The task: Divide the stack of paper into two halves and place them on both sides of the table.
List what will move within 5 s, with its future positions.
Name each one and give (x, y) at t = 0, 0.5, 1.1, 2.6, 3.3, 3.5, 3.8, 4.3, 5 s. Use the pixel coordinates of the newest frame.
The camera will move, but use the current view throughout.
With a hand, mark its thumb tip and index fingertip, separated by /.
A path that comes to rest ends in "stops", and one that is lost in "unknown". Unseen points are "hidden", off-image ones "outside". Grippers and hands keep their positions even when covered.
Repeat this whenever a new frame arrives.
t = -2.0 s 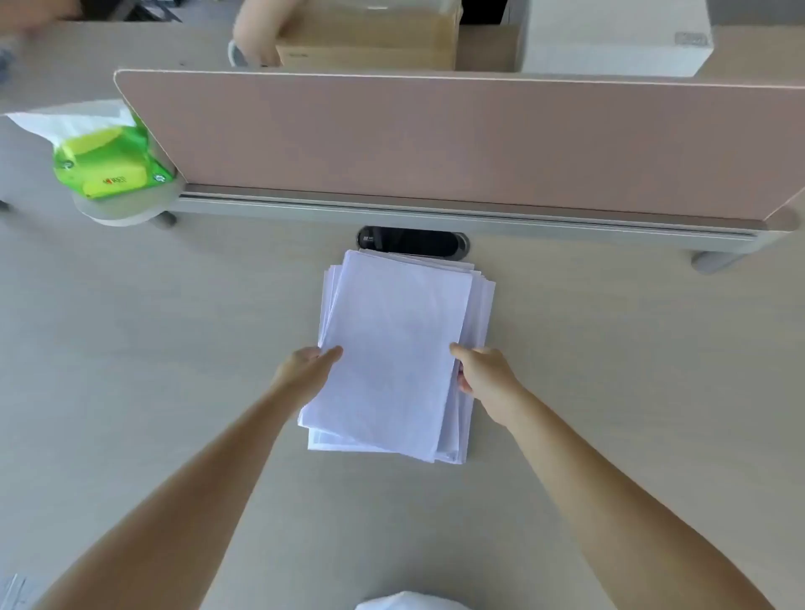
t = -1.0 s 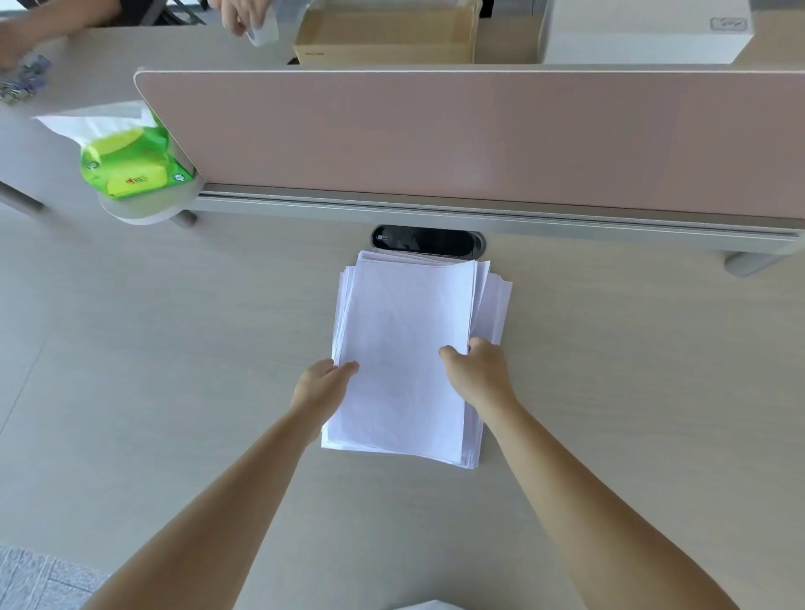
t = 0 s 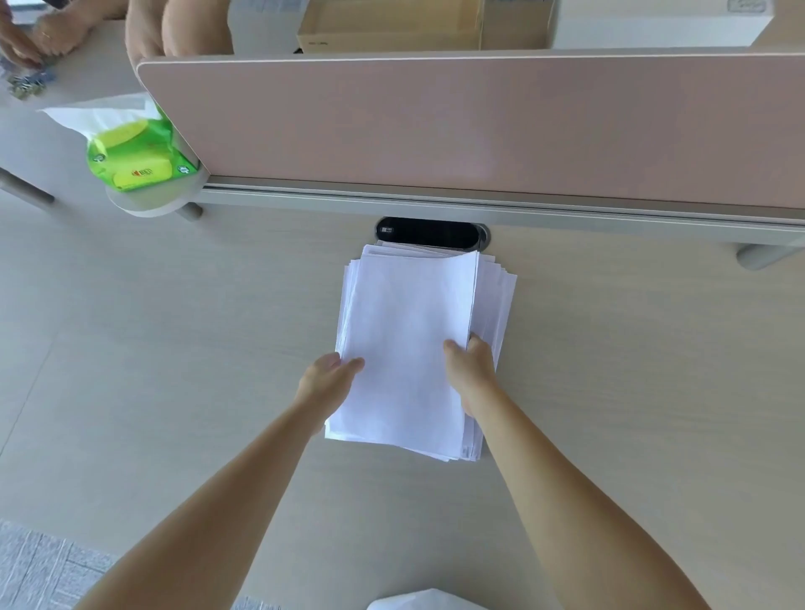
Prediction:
bundle of white paper: (405, 353) (348, 334) (244, 516) outside outside outside outside outside outside
left hand: (360, 360)/(346, 378) (287, 339)/(302, 369) (182, 557)/(190, 535) outside outside/(66, 599) outside outside outside outside
right hand: (451, 343)/(444, 340) (411, 340)/(398, 323) (293, 509)/(295, 503) outside/(216, 600) (140, 571)/(197, 541) (89, 566)/(175, 538) outside outside outside

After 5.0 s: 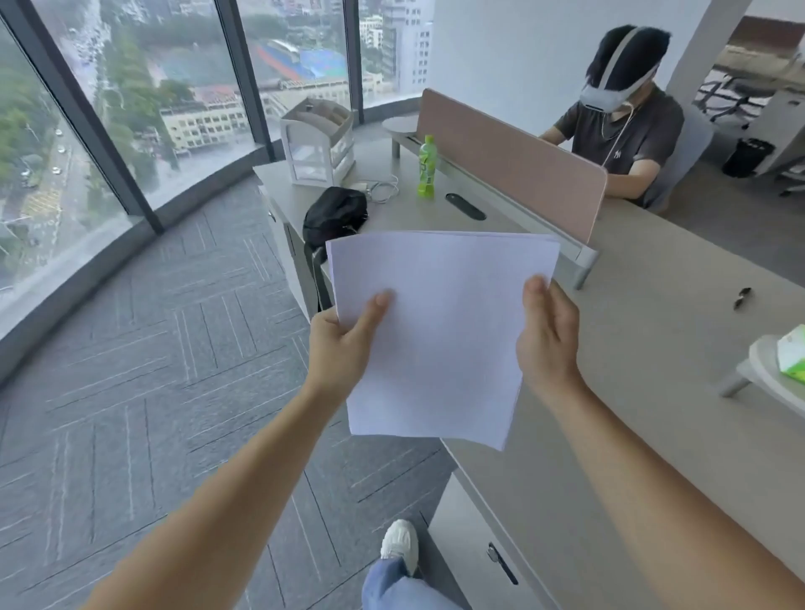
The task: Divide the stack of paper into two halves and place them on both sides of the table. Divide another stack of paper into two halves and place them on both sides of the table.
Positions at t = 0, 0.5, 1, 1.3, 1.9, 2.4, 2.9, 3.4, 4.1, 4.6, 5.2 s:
bundle of white paper: (439, 335) (442, 218) (431, 188) (409, 191) (407, 200) (415, 177) (416, 203) (425, 218) stops
left hand: (387, 295)/(379, 339) (415, 192)/(411, 210) (421, 178)/(418, 168) (398, 192)/(398, 179) (397, 184)/(391, 201) (417, 153)/(415, 165) (414, 179)/(405, 188) (429, 194)/(422, 205) (423, 193)/(415, 208) (415, 187)/(410, 200) (455, 227)/(448, 230)
right hand: (527, 279)/(523, 310) (476, 200)/(470, 208) (447, 186)/(462, 200) (419, 194)/(426, 187) (413, 203)/(418, 203) (446, 170)/(443, 188) (447, 205)/(442, 205) (448, 219)/(442, 228) (452, 219)/(446, 225) (449, 217)/(442, 223) (487, 238)/(472, 233)

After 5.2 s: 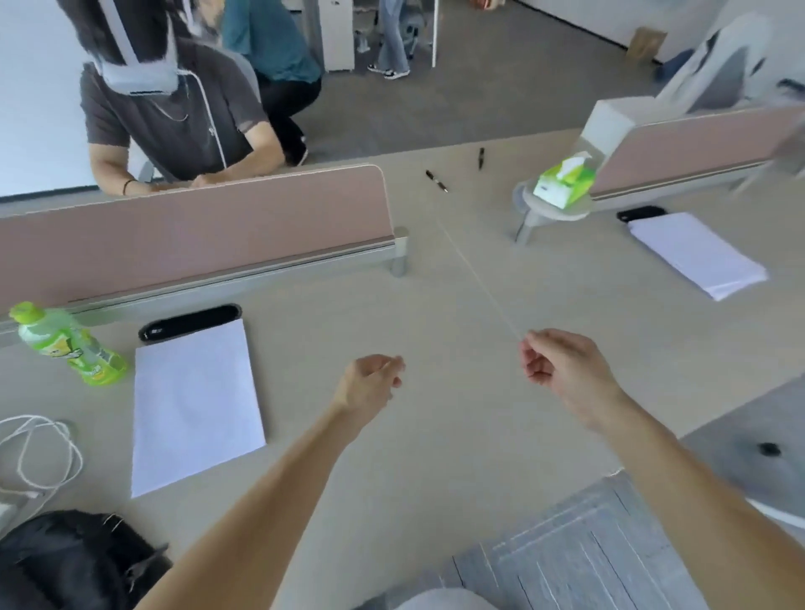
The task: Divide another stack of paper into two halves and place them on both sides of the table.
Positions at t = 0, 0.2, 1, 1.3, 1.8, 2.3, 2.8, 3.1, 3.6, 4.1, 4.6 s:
bundle of white paper: (696, 253) (696, 253) (696, 253) (696, 253) (696, 253) (699, 248) (684, 257) (681, 266) (705, 214) (730, 248) (744, 304)
left hand: (398, 362)/(404, 375) (539, 368)/(546, 383) outside outside (731, 245)/(730, 253) (693, 243)/(698, 252) (689, 248)/(691, 260) (694, 252)/(689, 267) (731, 195)/(719, 205) (783, 236)/(772, 244) (753, 298)/(757, 297)
right hand: (525, 336)/(521, 351) (719, 363)/(724, 381) outside outside outside (754, 229)/(770, 223) (726, 239)/(740, 235) (724, 239)/(715, 244) (766, 201)/(759, 196) (781, 244)/(774, 240) (801, 280)/(801, 272)

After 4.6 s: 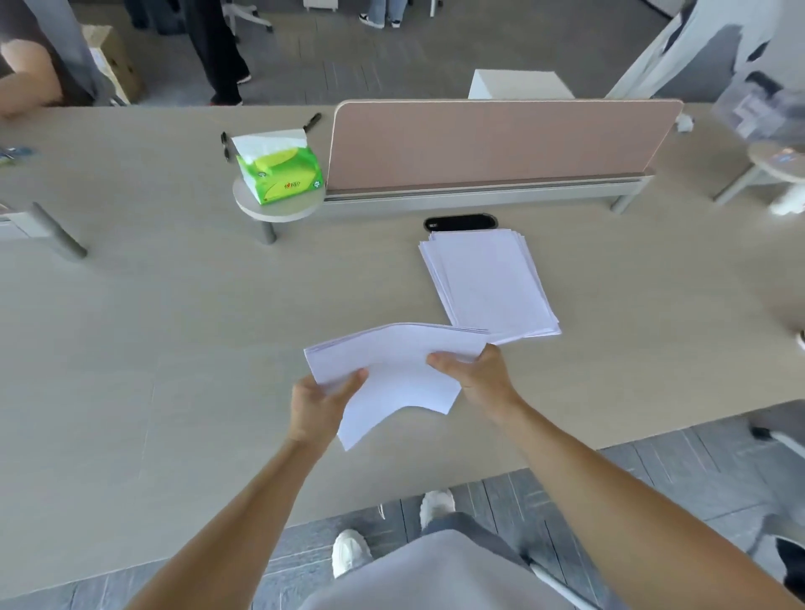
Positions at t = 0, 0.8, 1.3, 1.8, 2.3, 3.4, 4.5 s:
bundle of white paper: (396, 374) (388, 399) (277, 417) outside outside (133, 354) (126, 342)
left hand: (364, 373)/(361, 374) (370, 404)/(365, 402) (184, 431)/(182, 430) outside outside (40, 305)/(45, 319) (15, 303)/(22, 326)
right hand: (426, 361)/(430, 349) (424, 388)/(431, 371) (304, 365)/(315, 373) outside outside (122, 294)/(140, 305) (111, 298)/(132, 324)

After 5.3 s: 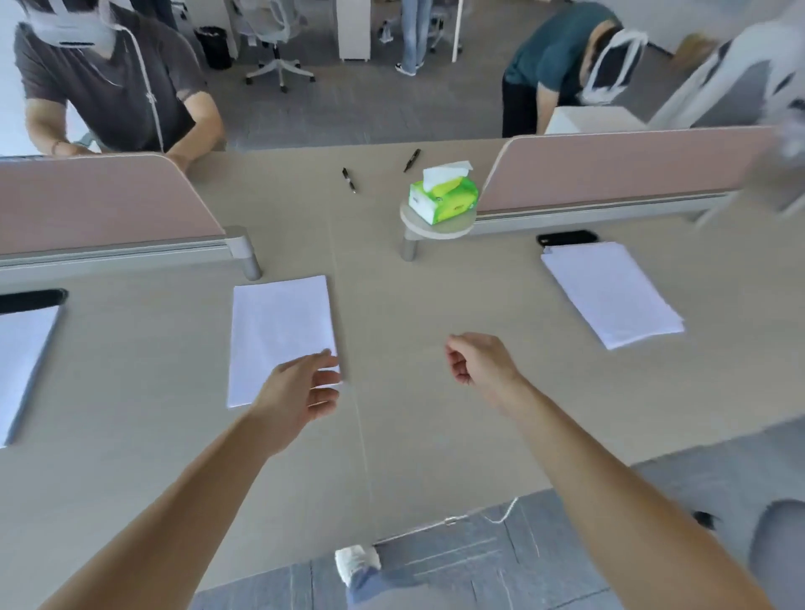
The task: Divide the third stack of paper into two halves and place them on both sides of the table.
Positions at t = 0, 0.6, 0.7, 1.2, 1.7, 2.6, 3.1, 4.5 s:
left hand: (334, 356)/(343, 368) (565, 398)/(573, 410) (615, 386)/(623, 398) (745, 339)/(737, 344) (652, 273)/(642, 284) (596, 267)/(589, 284) (592, 276)/(592, 283) (592, 291)/(589, 306)
right hand: (448, 341)/(450, 354) (768, 433)/(755, 447) outside outside (771, 267)/(762, 282) (637, 273)/(638, 279) (643, 274)/(653, 278) (643, 280)/(645, 286)

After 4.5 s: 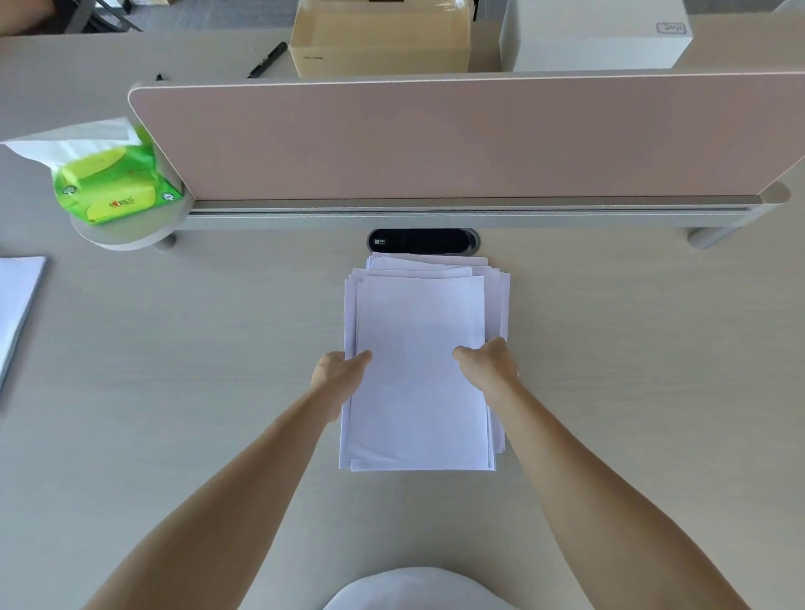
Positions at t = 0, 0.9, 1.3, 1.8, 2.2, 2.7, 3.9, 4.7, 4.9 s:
bundle of white paper: (418, 370) (366, 376) (191, 421) (202, 481) (164, 535) (124, 567) (140, 536) outside outside
left hand: (366, 355)/(357, 376) (301, 355)/(311, 359) (95, 465)/(138, 404) (114, 528)/(117, 491) (45, 588)/(53, 511) outside/(23, 539) (42, 566)/(49, 554) outside outside
right hand: (460, 353)/(479, 357) (378, 361)/(368, 349) (249, 435)/(228, 425) (242, 489)/(244, 469) (204, 540)/(201, 496) (132, 573)/(188, 499) (176, 507)/(172, 512) (83, 545)/(106, 526) (108, 515)/(184, 555)

